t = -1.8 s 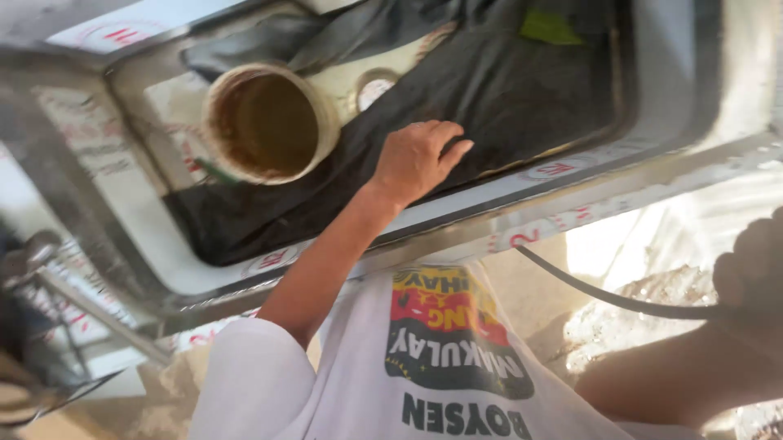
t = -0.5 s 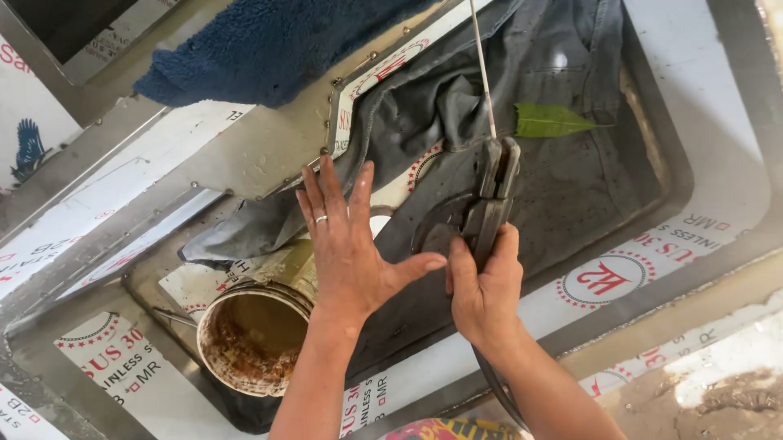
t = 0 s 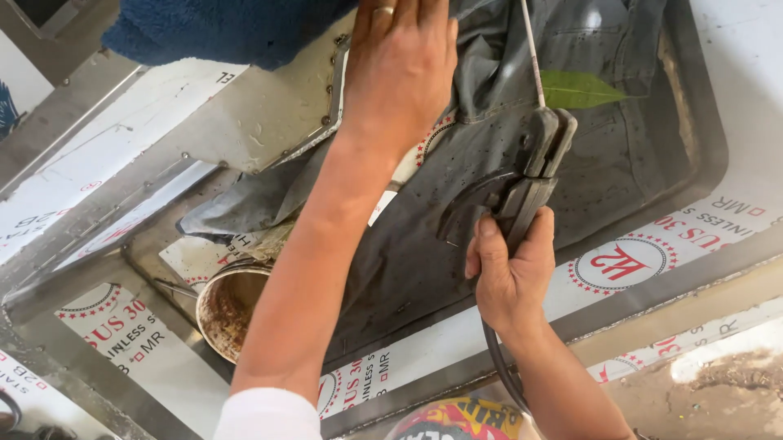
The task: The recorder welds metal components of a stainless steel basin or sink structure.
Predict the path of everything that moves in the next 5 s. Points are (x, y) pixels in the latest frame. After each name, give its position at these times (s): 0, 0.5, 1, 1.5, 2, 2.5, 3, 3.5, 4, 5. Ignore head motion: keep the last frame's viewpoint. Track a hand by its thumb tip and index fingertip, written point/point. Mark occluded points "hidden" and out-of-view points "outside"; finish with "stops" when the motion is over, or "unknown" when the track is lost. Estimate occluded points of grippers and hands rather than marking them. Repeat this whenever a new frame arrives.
black welding electrode holder with rod: (531, 183) (527, 195) (513, 191) (546, 189) (541, 190) (524, 187) (518, 184) (515, 192) (514, 185) (508, 185)
right hand: (487, 223)/(498, 222) (485, 229)/(497, 229) (471, 228)/(483, 226) (500, 224)/(508, 225) (494, 226)/(505, 230) (481, 222)/(495, 226) stops

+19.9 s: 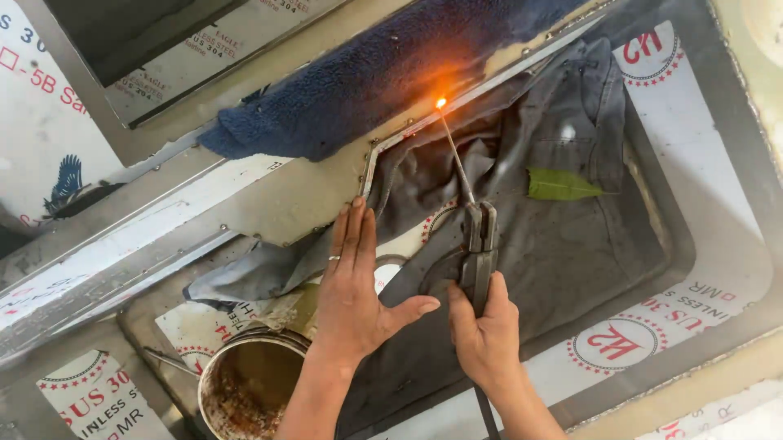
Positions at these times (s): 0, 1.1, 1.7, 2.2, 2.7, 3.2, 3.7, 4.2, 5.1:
black welding electrode holder with rod: (481, 254) (476, 253) (477, 253) (475, 251) (475, 250) (472, 248) (470, 250) (468, 247) (461, 253)
left hand: (438, 304)/(363, 214) (432, 305)/(359, 211) (434, 303)/(361, 210) (437, 301)/(362, 211) (432, 301)/(364, 210) (429, 297)/(357, 214) (430, 299)/(361, 212) (428, 296)/(356, 217) (420, 290)/(365, 214)
right hand: (454, 288)/(466, 296) (451, 288)/(459, 285) (454, 292)/(456, 284) (451, 286)/(459, 290) (450, 285)/(459, 288) (451, 288)/(451, 285) stops

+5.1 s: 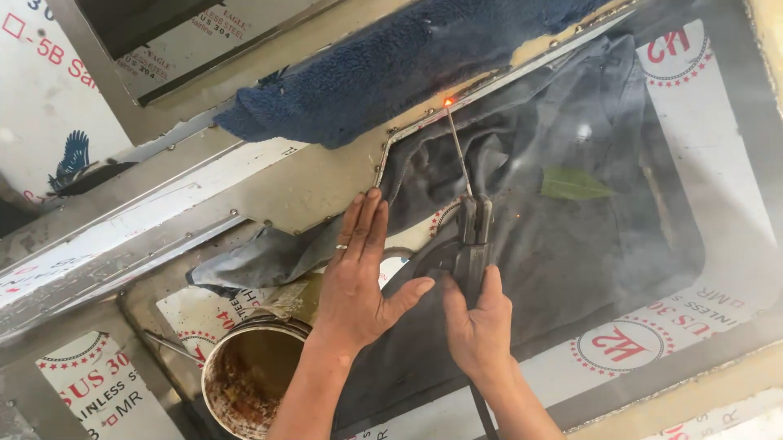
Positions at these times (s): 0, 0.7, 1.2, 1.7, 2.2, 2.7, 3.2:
left hand: (431, 282)/(378, 203) (430, 284)/(376, 203) (430, 283)/(376, 204) (429, 279)/(380, 220) (430, 281)/(382, 211) (428, 281)/(374, 202) (427, 279)/(386, 212)

